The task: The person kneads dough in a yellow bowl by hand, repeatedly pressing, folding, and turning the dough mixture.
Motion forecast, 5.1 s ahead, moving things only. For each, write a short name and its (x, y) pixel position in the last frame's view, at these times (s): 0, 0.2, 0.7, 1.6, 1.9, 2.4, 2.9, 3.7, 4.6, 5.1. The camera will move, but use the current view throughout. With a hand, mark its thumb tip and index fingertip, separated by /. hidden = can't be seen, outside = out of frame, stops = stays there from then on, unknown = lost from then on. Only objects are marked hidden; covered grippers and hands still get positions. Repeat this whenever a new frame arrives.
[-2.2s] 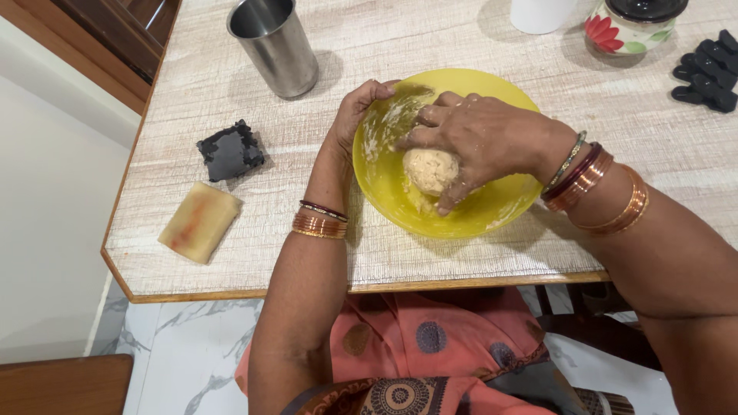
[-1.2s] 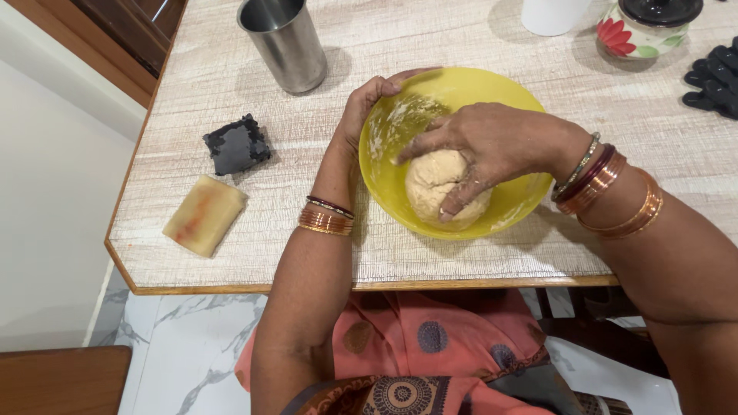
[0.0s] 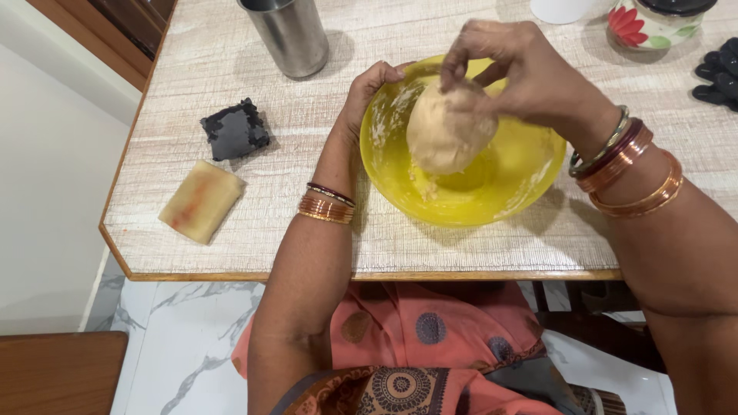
ball of dough: (451, 127) (449, 154) (448, 181) (465, 165) (467, 171) (473, 182) (473, 179) (460, 180) (474, 165) (484, 172)
yellow plastic bowl: (462, 141) (464, 144) (460, 144) (465, 144) (466, 145) (474, 159) (473, 155) (466, 156) (476, 153) (477, 154)
left hand: (399, 72)/(440, 70) (398, 72)/(440, 70) (399, 74)/(440, 72) (401, 76)/(433, 79) (404, 75)/(440, 76) (416, 82)/(454, 85) (413, 82)/(449, 85) (413, 77)/(456, 79) (412, 77)/(456, 75) (419, 95)/(460, 82)
right hand: (443, 112)/(446, 82) (437, 105)/(437, 73) (461, 209)/(423, 161) (451, 78)/(475, 98) (444, 136)/(487, 144) (443, 152)/(487, 160) (447, 163)/(503, 161) (467, 236)/(402, 173) (459, 160)/(421, 103) (470, 212)/(434, 158)

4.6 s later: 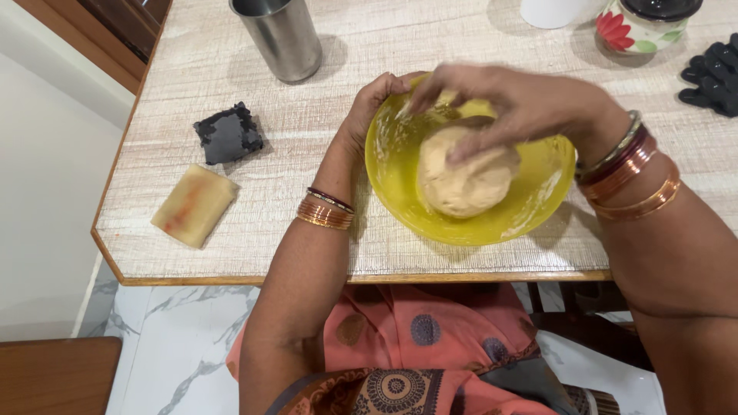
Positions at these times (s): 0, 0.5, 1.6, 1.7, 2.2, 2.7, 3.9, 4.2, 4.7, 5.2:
ball of dough: (467, 168) (478, 176) (462, 182) (462, 183) (453, 160) (467, 159) (471, 175) (471, 175) (472, 171) (481, 175)
yellow plastic bowl: (470, 157) (471, 157) (462, 154) (462, 155) (463, 153) (463, 154) (467, 169) (465, 172) (469, 167) (480, 173)
left hand: (407, 81)/(450, 79) (413, 99)/(454, 87) (403, 90)/(436, 87) (401, 89)/(438, 88) (401, 84)/(431, 88) (399, 85)/(443, 69) (412, 87)/(455, 83) (411, 87)/(453, 86) (413, 84)/(450, 91) (417, 98)/(446, 110)
right hand: (452, 164)/(415, 108) (464, 216)/(429, 162) (458, 208)/(412, 165) (467, 209)/(421, 174) (478, 177)/(446, 143) (435, 161)/(422, 141) (443, 176)/(379, 158) (449, 186)/(378, 177) (479, 148)/(445, 152) (460, 185)/(436, 135)

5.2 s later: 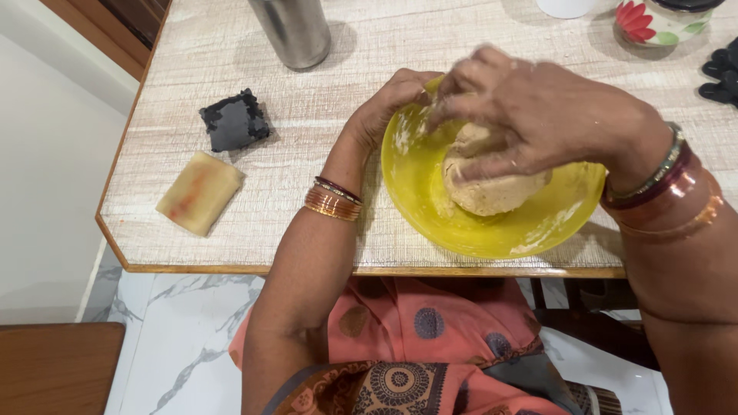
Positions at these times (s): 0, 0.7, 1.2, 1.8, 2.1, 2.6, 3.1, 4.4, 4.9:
ball of dough: (495, 167) (465, 173) (493, 195) (484, 159) (480, 184) (494, 139) (487, 178) (487, 176) (496, 150)
yellow plastic bowl: (492, 165) (486, 148) (483, 165) (481, 160) (477, 163) (481, 155) (489, 175) (486, 163) (497, 139)
left hand: (428, 85)/(458, 99) (415, 75)/(451, 78) (433, 83)/(458, 95) (416, 69)/(450, 79) (422, 79)/(458, 87) (417, 70)/(438, 96) (423, 109)/(452, 112) (398, 164)/(407, 124) (386, 126)/(392, 82)
right hand: (472, 177)/(447, 124) (525, 189)/(462, 142) (488, 235)/(458, 189) (478, 195)/(430, 142) (479, 226)/(437, 171) (508, 177)/(458, 130) (454, 204)/(427, 170) (422, 179)/(455, 141) (434, 128)/(466, 121)

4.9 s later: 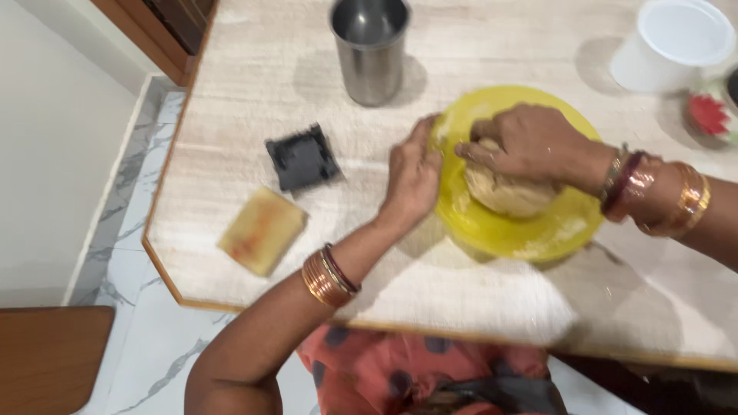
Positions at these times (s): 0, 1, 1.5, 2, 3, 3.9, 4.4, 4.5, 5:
ball of dough: (511, 176) (470, 176) (483, 141) (478, 166) (477, 185) (462, 183) (468, 189) (468, 183) (468, 191)
yellow plastic bowl: (515, 172) (485, 172) (480, 164) (490, 162) (481, 174) stops
left hand: (431, 150)/(438, 113) (426, 171)/(428, 140) (416, 137)/(421, 133) (419, 131)/(427, 126) (416, 142)/(421, 138) (420, 140)/(428, 137) (420, 141)/(426, 140) stops
right hand: (466, 154)/(486, 147) (445, 201)/(449, 170) (471, 118)/(463, 127) (453, 179)/(451, 147) (462, 155)/(470, 148) (426, 159)/(445, 174) (468, 145)/(472, 153) (444, 169)/(449, 156) (438, 207)/(449, 194)

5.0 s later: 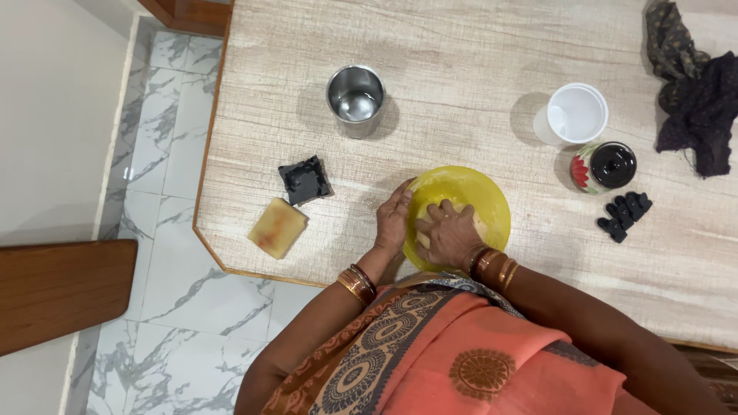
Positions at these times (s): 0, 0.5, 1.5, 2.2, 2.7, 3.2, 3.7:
right hand: (418, 245)/(427, 229) (464, 198)/(452, 192) (420, 220)/(428, 200) (426, 265)/(413, 240) (417, 216)/(435, 219) (442, 205)/(442, 197) (413, 247)/(421, 218)

